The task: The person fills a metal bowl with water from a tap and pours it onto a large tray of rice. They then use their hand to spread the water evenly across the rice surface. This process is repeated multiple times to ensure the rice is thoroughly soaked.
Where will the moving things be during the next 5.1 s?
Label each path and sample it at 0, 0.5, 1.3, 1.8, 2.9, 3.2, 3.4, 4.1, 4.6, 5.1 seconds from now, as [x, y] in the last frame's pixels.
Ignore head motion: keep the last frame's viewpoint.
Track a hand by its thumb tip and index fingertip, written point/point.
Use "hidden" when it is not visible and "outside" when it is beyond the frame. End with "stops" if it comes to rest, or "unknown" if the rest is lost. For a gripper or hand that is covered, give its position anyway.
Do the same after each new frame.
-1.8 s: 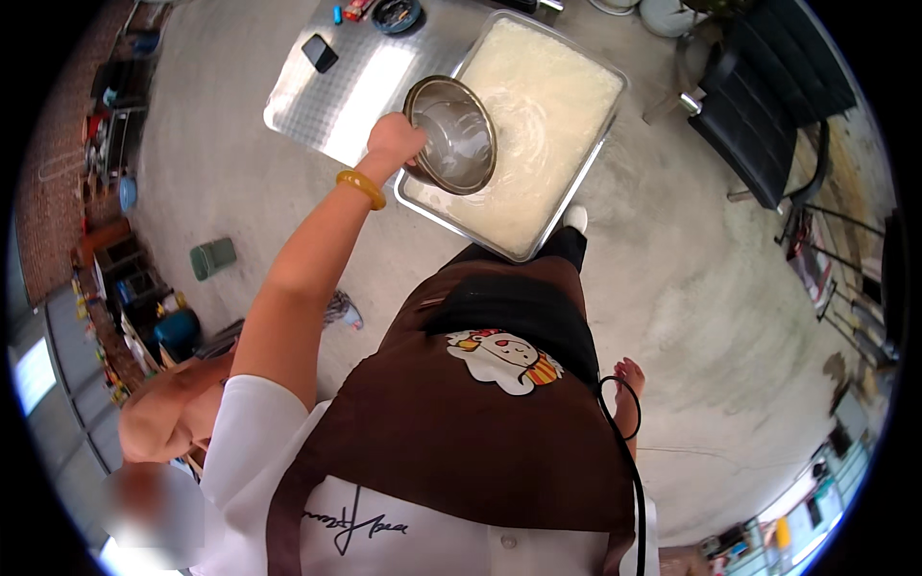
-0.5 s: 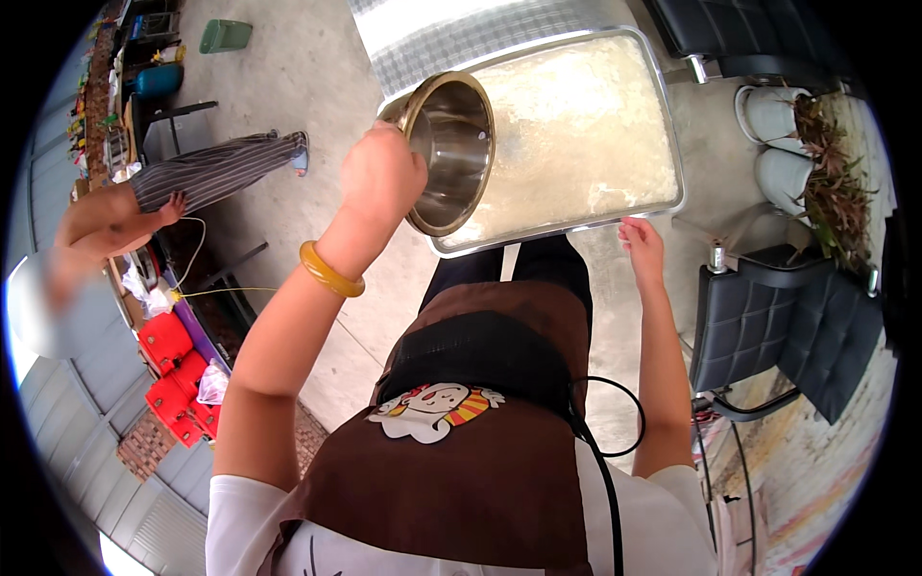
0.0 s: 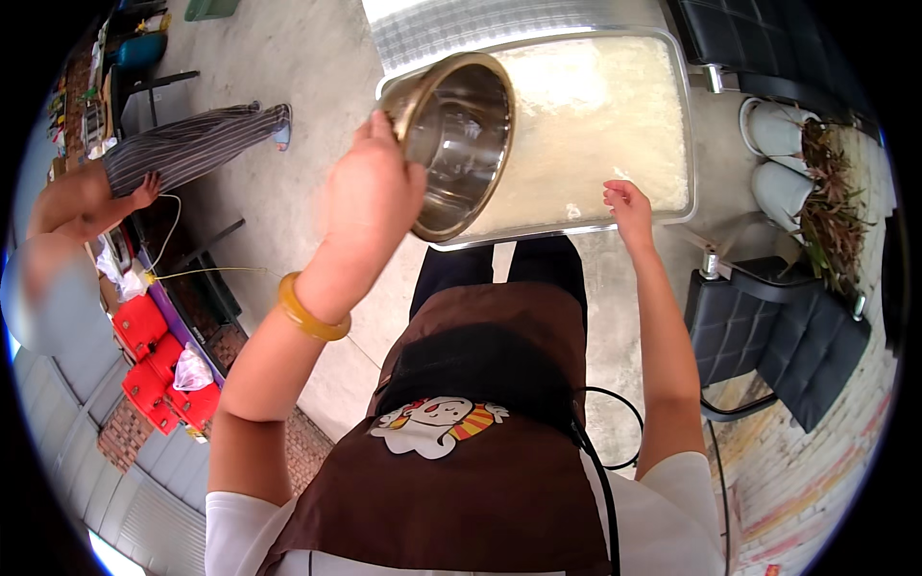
stainless steel bowl: [449, 145] [488, 118] [393, 64] [395, 37] hidden hidden hidden hidden hidden hidden
left hand: [403, 161]/[383, 118] [484, 152]/[469, 91] [321, 84]/[325, 85] [374, 30]/[375, 31] [416, 183]/[422, 197] [417, 182]/[423, 195] [417, 180]/[423, 192] [415, 180]/[424, 192] [410, 181]/[421, 193] [403, 183]/[415, 186]
right hand: [610, 192]/[606, 186] [494, 185]/[494, 187] [543, 150]/[547, 138] [542, 104]/[552, 74] [432, 153]/[429, 119] [427, 133]/[415, 111] [428, 160]/[416, 134] [459, 243]/[446, 215] [533, 234]/[521, 205] [481, 207]/[461, 183]

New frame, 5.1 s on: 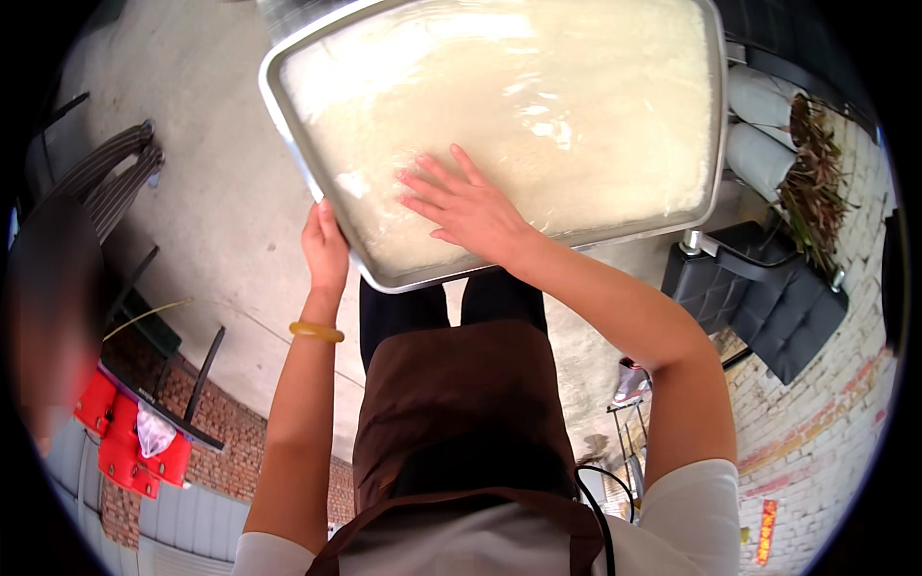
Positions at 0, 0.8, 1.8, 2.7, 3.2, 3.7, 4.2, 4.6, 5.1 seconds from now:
left hand: [324, 203]/[341, 200] [317, 209]/[335, 208] [315, 206]/[337, 205] [325, 199]/[348, 201] [329, 198]/[352, 206] [330, 197]/[353, 208] [331, 196]/[354, 210] [329, 196]/[350, 212] [339, 196]/[359, 211]
right hand: [442, 226]/[411, 196] [655, 99]/[644, 58] [664, 186]/[692, 159] [515, 207]/[568, 177] [619, 176]/[642, 196] [532, 194]/[567, 211] [441, 223]/[490, 225] [393, 236]/[414, 206] [439, 258]/[433, 237]

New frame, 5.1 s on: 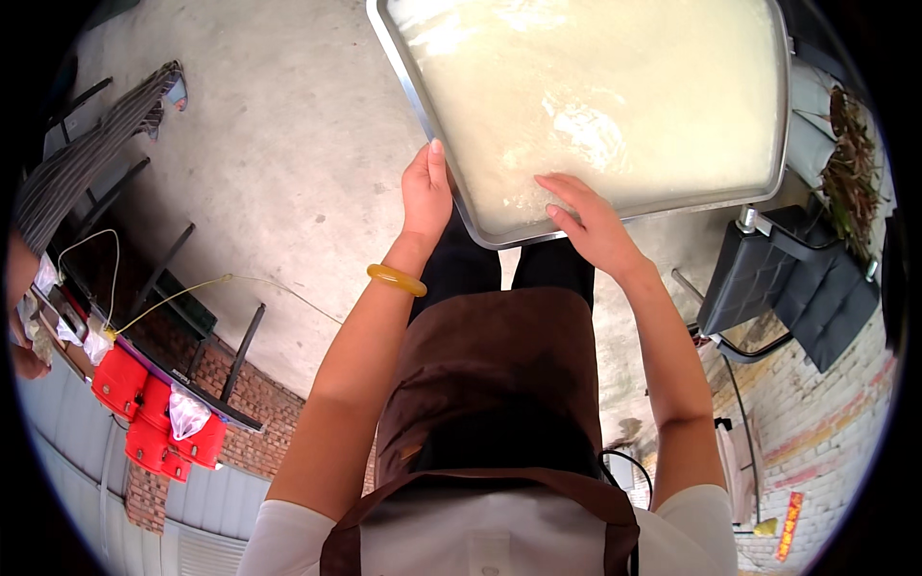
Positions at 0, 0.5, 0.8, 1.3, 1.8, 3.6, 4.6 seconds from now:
left hand: [437, 145]/[454, 163] [442, 145]/[458, 164] [446, 146]/[461, 159] [450, 151]/[461, 164] [449, 151]/[462, 159] [423, 151]/[430, 151] [411, 223]/[421, 221]
right hand: [550, 212]/[541, 191] [513, 179]/[493, 164] [503, 215]/[493, 213] [472, 84]/[455, 76] [488, 142]/[470, 127] [734, 31]/[741, 0] [519, 201]/[516, 155]

